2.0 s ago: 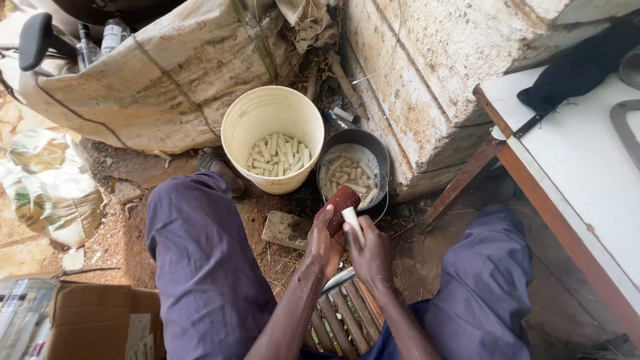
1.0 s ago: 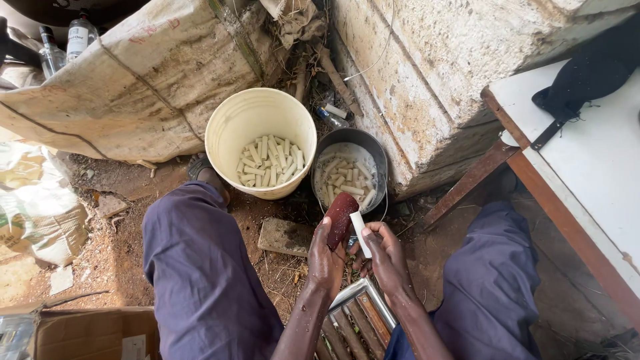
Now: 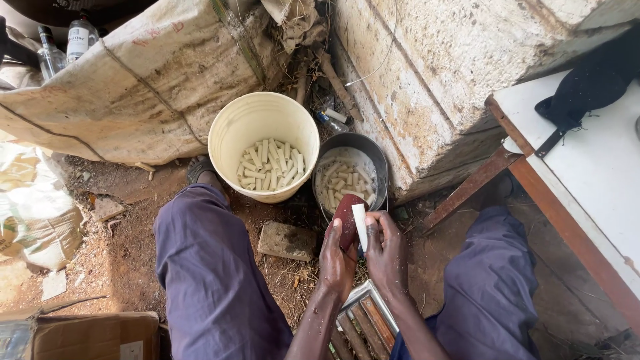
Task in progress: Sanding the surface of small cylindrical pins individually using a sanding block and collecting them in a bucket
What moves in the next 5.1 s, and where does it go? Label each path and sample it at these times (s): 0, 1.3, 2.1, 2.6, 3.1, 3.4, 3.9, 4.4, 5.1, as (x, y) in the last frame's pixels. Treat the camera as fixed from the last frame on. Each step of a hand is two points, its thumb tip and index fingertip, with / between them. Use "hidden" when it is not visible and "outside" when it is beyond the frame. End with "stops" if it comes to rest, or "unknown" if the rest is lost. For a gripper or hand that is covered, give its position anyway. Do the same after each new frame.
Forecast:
dark red sanding block: (346, 218) (351, 229) (350, 205) (377, 169) (370, 143) (375, 150) (364, 145) (359, 136) (352, 133)
white cylindrical pin: (361, 226) (374, 215) (354, 225) (391, 168) (373, 145) (381, 136) (371, 140) (375, 129) (364, 131)
left hand: (338, 222)/(347, 210) (335, 225)/(350, 212) (339, 212)/(360, 203) (371, 168)/(371, 169) (355, 138)/(366, 139) (359, 142)/(369, 145) (351, 140)/(365, 146) (350, 127)/(363, 134) (345, 119)/(354, 128)
right hand: (368, 219)/(363, 217) (385, 205)/(380, 194) (365, 212)/(370, 208) (389, 166)/(389, 159) (378, 119)/(382, 125) (384, 111)/(383, 122) (380, 113)/(381, 121) (384, 110)/(384, 108) (365, 118)/(368, 121)

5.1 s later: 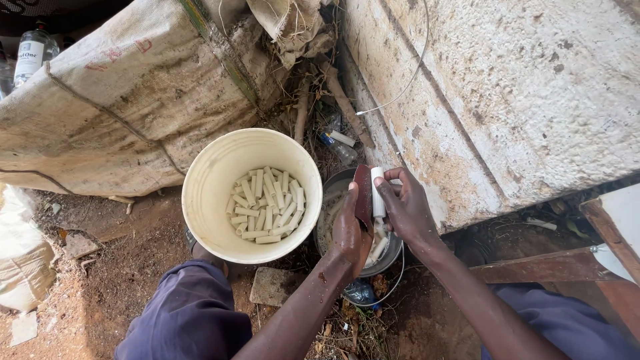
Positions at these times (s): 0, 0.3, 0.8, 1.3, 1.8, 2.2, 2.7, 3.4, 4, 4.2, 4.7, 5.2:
dark red sanding block: (363, 195) (366, 195) (369, 198) (371, 202) (368, 195) (369, 193) (376, 199) (376, 196) (370, 192) (368, 194) (363, 195) (339, 192)
white cylindrical pin: (378, 192) (374, 203) (382, 197) (399, 174) (384, 188) (383, 189) (391, 174) (397, 178) (404, 180) (401, 184) (366, 218) hidden
left hand: (355, 182)/(365, 184) (370, 190)/(379, 192) (369, 196)/(379, 196) (360, 193)/(375, 199) (352, 182)/(364, 183) (362, 180)/(372, 183) (361, 194)/(373, 195) (362, 194)/(366, 191) (358, 190)/(368, 181) (355, 191)/(367, 184) (356, 196)/(370, 196) (340, 182)/(340, 187)
right hand: (381, 179)/(383, 177) (379, 181)/(381, 175) (396, 166)/(399, 163) (414, 164)/(410, 158) (394, 172)/(394, 161) (385, 182)/(388, 177) (386, 180)/(389, 178) (405, 168)/(391, 175) (410, 165)/(397, 156) (405, 170)/(396, 162) (379, 198)/(380, 192) (363, 216)/(367, 212)

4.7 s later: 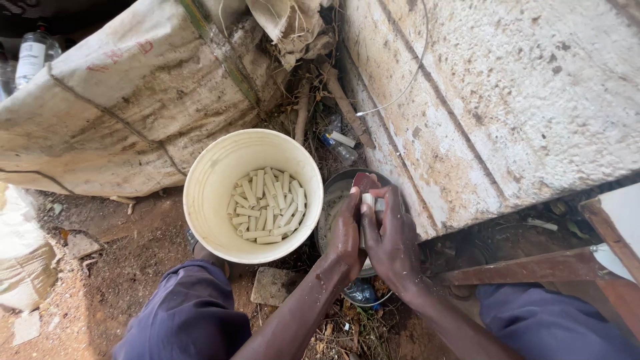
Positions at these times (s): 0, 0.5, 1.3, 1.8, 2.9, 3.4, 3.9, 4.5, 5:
dark red sanding block: (364, 188) (340, 185) (333, 192) (338, 199) (372, 217) (368, 215) (361, 227) (343, 221) (347, 215)
white cylindrical pin: (367, 211) hidden hidden hidden (397, 195) (403, 178) (370, 209) (266, 188) hidden
left hand: (357, 190)/(371, 189) (341, 175)/(341, 180) (325, 180)/(334, 175) (328, 183)/(337, 184) (363, 210)/(373, 203) (364, 207)/(370, 206) (356, 225)/(371, 215) (352, 226)/(358, 221) (336, 200)/(335, 202)
right hand: (379, 192)/(381, 185) (364, 211)/(367, 207) (359, 227)/(361, 228) (370, 224)/(361, 225) (392, 190)/(389, 182) (402, 165)/(391, 190) (374, 213)/(370, 203) (372, 189)/(366, 171) (366, 250)/(366, 240)

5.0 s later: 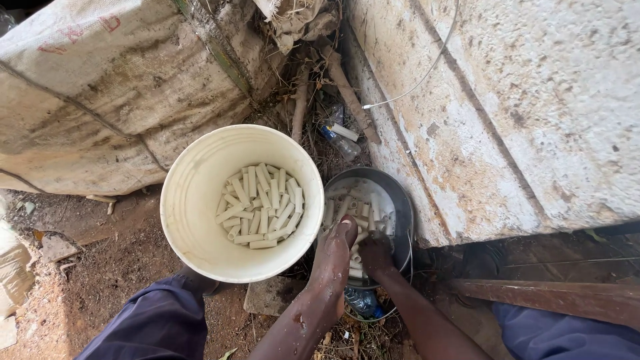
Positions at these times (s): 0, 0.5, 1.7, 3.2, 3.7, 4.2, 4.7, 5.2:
dark red sanding block: (348, 228) (339, 227) (355, 195) (369, 206) (363, 199) (367, 202) (358, 202) (368, 196)
white cylindrical pin: hidden (369, 243) (385, 194) (397, 199) (393, 178) (438, 169) (426, 182) (414, 182)
left hand: (336, 213)/(334, 211) (338, 214)/(348, 219) (356, 187)/(356, 174) (350, 187)/(360, 197) (343, 189)/(353, 200) (348, 196)/(358, 199) (341, 193)/(352, 189) (357, 193)/(365, 186)
right hand: (366, 255)/(365, 245) (359, 237)/(363, 235) (377, 192)/(376, 181) (381, 200)/(383, 200) (369, 199)/(370, 198) (415, 172)/(414, 173) (430, 173)/(412, 177) (395, 188)/(402, 179)

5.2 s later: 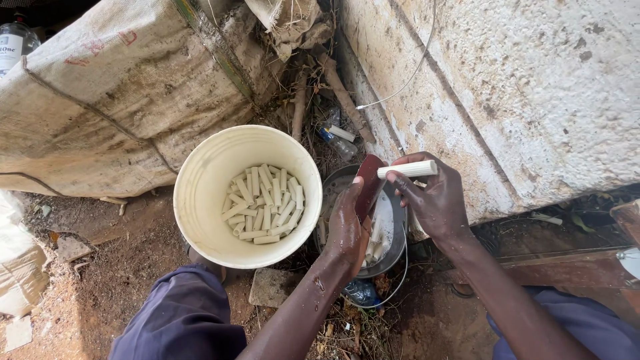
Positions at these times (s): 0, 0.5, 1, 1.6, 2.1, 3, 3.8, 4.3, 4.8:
dark red sanding block: (367, 184) (366, 184) (362, 183) (360, 182) (360, 181) (380, 187) (369, 186) (364, 184) (363, 184)
white cylindrical pin: (408, 170) (412, 167) (403, 181) (391, 181) (383, 188) (381, 211) (390, 177) (383, 184) (391, 181)
left hand: (357, 180)/(364, 176) (356, 178)/(363, 184) (352, 175)/(357, 172) (349, 174)/(357, 166) (351, 174)/(360, 171) (376, 187)/(383, 186) (356, 183)/(368, 173) (352, 181)/(366, 168) (351, 169)/(363, 169)
right hand: (391, 175)/(397, 167) (391, 183)/(393, 174) (387, 187)/(389, 170) (395, 181)/(391, 157) (383, 177)/(380, 180) (390, 179)/(396, 205) (409, 161)/(393, 182) (386, 168)/(380, 187) (395, 162)/(383, 184)

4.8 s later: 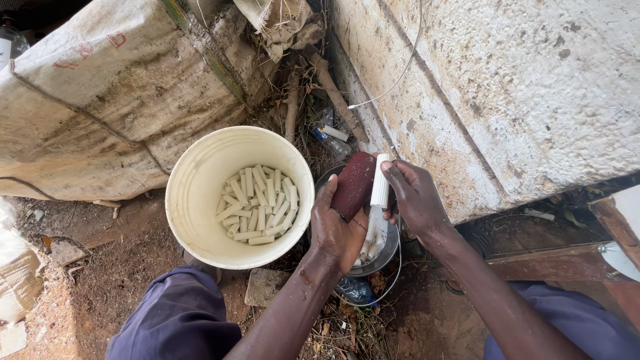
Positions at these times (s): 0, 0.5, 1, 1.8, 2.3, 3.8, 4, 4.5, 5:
dark red sanding block: (353, 185) (352, 182) (351, 182) (369, 191) (362, 191) (362, 199) (369, 191) (375, 192) (354, 187)
white cylindrical pin: (381, 181) (379, 181) (378, 183) (384, 185) (406, 167) (375, 193) (363, 220) (402, 176) (407, 183)
left hand: (341, 170)/(354, 170) (334, 168)/(343, 170) (336, 170)/(351, 165) (370, 197)/(374, 188) (345, 199)/(358, 186) (360, 198)/(365, 189) (355, 194)/(369, 193) (354, 197)/(366, 191) (340, 186)/(350, 176)
right hand: (384, 163)/(373, 184) (392, 168)/(373, 177) (389, 170)/(374, 183) (378, 178)/(386, 200) (412, 151)/(407, 174) (372, 184)/(379, 200) (383, 169)/(385, 190) (406, 162)/(408, 186) (425, 164)/(397, 186)

